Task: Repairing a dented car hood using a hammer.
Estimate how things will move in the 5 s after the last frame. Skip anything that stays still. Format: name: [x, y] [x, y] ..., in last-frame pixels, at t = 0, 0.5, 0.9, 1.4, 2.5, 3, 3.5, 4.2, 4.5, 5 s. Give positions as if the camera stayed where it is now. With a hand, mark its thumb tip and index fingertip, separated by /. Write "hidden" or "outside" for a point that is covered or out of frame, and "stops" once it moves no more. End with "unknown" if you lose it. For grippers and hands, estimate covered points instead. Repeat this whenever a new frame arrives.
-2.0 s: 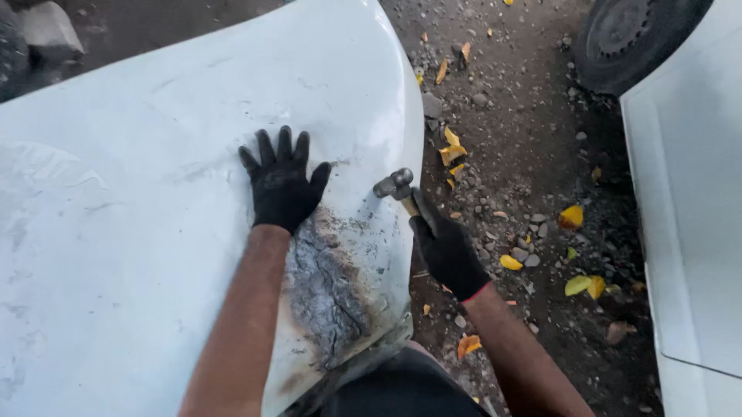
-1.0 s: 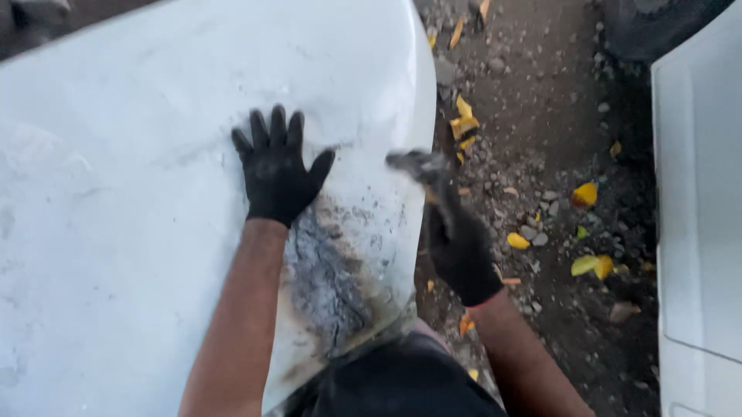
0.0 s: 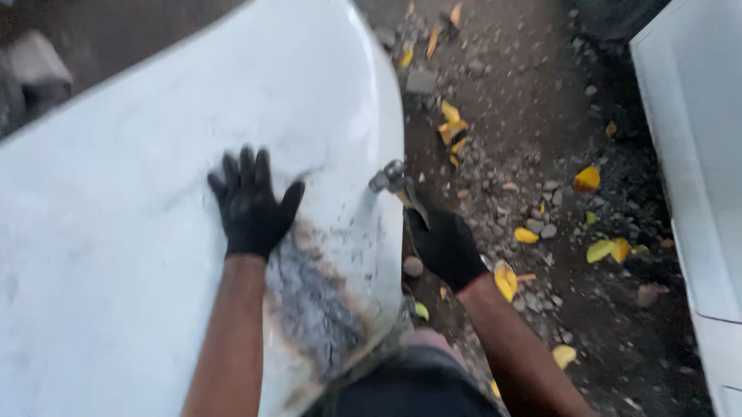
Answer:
ball-peen hammer with yellow and black handle: [413, 208] [416, 233] [429, 228] [407, 223] [406, 222] [433, 208] [409, 201] [430, 224] [426, 219] [455, 234]
left hand: [299, 181]/[262, 146] [327, 176]/[282, 144] [349, 168]/[325, 134] [347, 171]/[327, 136] [341, 163]/[328, 129] [340, 172]/[322, 142] [333, 188]/[316, 159] [326, 188]/[305, 158] [322, 191]/[301, 162] [328, 183]/[299, 152]
right hand: [410, 214]/[413, 192] [412, 236]/[410, 219] [414, 239]/[414, 226] [406, 225]/[404, 221] [403, 230]/[413, 225] [417, 220]/[423, 204] [404, 210]/[416, 198] [418, 234]/[425, 221] [425, 226]/[431, 209] [442, 246]/[448, 248]

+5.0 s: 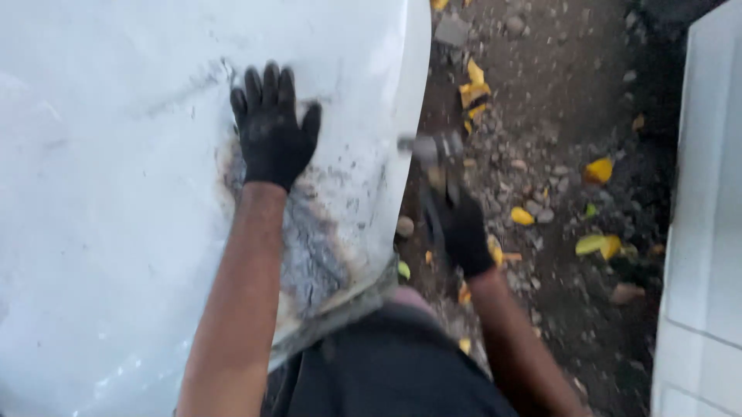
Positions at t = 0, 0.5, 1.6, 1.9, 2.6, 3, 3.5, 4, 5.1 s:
ball-peen hammer with yellow and black handle: [439, 185] [413, 241] [435, 289] [427, 272] [427, 277] [442, 278] [409, 279] [416, 276] [452, 286]
left hand: [315, 117]/[288, 79] [327, 117]/[289, 75] [317, 117]/[277, 78] [317, 119]/[277, 81] [304, 130]/[265, 94] [293, 126]/[251, 90] [296, 124]/[254, 88] [304, 120]/[260, 84] [313, 112]/[268, 72]
right hand: [425, 196]/[431, 200] [404, 249]/[405, 243] [427, 283]/[430, 273] [417, 278]/[421, 270] [418, 271]/[415, 261] [426, 280]/[423, 267] [406, 271]/[411, 263] [437, 278]/[429, 270] [450, 282]/[454, 275]

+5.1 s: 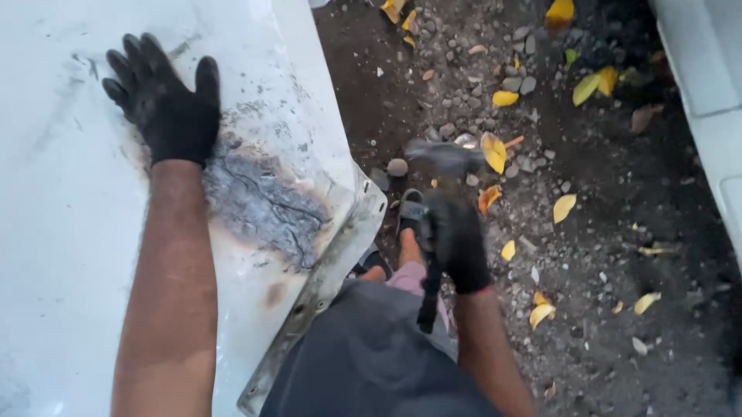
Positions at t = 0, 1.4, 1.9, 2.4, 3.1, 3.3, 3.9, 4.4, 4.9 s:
ball-peen hammer with yellow and black handle: [438, 214] [444, 208] [430, 234] [422, 277] [469, 259] [427, 248] [480, 315] outside outside
left hand: [213, 68]/[146, 39] [213, 64]/[147, 34] [241, 87]/[179, 51] [370, 297]/[395, 285] [373, 266]/[390, 257] [377, 269]/[390, 256] [322, 323]/[362, 293] [275, 391]/[300, 357] outside/[278, 372]
right hand: [433, 211]/[438, 202] [435, 183]/[432, 195] [433, 203]/[421, 226] [428, 255]/[417, 272] [416, 250]/[407, 241] [407, 244]/[407, 238] [459, 289]/[466, 296] [339, 389]/[336, 360] [138, 367]/[99, 343]

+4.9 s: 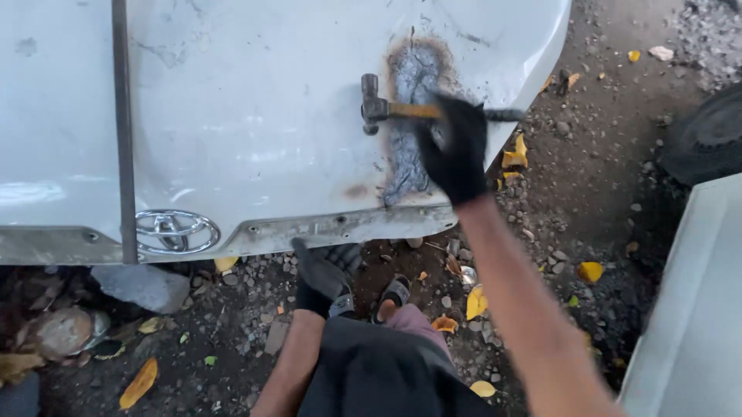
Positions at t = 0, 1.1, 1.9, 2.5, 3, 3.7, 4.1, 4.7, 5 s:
ball-peen hammer with yellow and black handle: [427, 111] [477, 99] stops
left hand: [297, 239]/[341, 241] [291, 236]/[332, 216] [315, 240]/[345, 233] [369, 226]/[390, 226] [356, 234]/[372, 231] [349, 264]/[363, 267] [236, 334]/[255, 327] outside/[251, 415] outside/[232, 415]
right hand: [418, 125]/[430, 96] [469, 199]/[444, 175] [477, 204]/[442, 183] [466, 191]/[444, 172] [475, 194]/[460, 179] [531, 153]/[521, 163] unknown

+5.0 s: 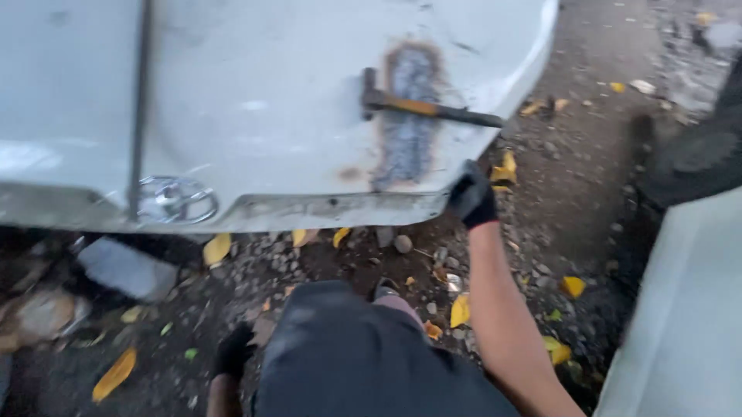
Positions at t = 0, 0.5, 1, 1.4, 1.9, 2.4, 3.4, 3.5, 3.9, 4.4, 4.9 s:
ball-peen hammer with yellow and black handle: [422, 109] [422, 109] [422, 109] [485, 62] [453, 68] [455, 58] [422, 69] [411, 64] [357, 49] [346, 51] [366, 67]
left hand: [248, 330]/[250, 316] [291, 331]/[294, 323] [352, 282]/[351, 265] [374, 241]/[373, 221] [401, 119]/[366, 86] [345, 36]/outside [330, 69]/[297, 23] [329, 62]/[285, 11] [325, 59]/outside [321, 63]/[262, 3] [318, 59]/[263, 8]
right hand: [470, 160]/[458, 157] [468, 142]/[453, 163] [474, 139]/[466, 153] [512, 77]/[521, 48] [473, 75]/[478, 75] [469, 74]/[472, 78] [415, 73]/[410, 75] [408, 72]/[406, 62] [361, 64]/[362, 28] [345, 67]/[349, 32] [368, 76]/[371, 56]

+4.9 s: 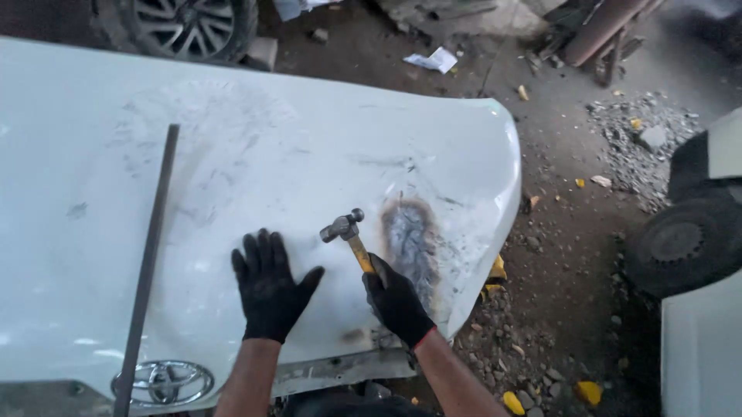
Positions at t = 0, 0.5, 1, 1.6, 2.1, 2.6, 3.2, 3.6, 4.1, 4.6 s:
ball-peen hammer with yellow and black handle: [365, 262] [383, 266] [398, 271] [368, 254] [344, 252] [358, 262] [385, 229] [384, 224] [356, 175] [348, 185]
left hand: [319, 268]/[272, 232] [372, 285]/[341, 251] [348, 291]/[286, 263] [348, 292]/[282, 265] [335, 297]/[272, 265] [256, 235]/[205, 209] [321, 199]/[286, 168] [326, 213]/[296, 181] [334, 207]/[276, 176] [332, 211]/[276, 177]
right hand: [366, 275]/[370, 253] [392, 279]/[383, 268] [406, 282]/[400, 250] [367, 262]/[358, 233] [350, 263]/[345, 235] [351, 256]/[344, 241] [383, 216]/[374, 217] [379, 213]/[372, 206] [353, 178]/[350, 148] [343, 186]/[335, 162]

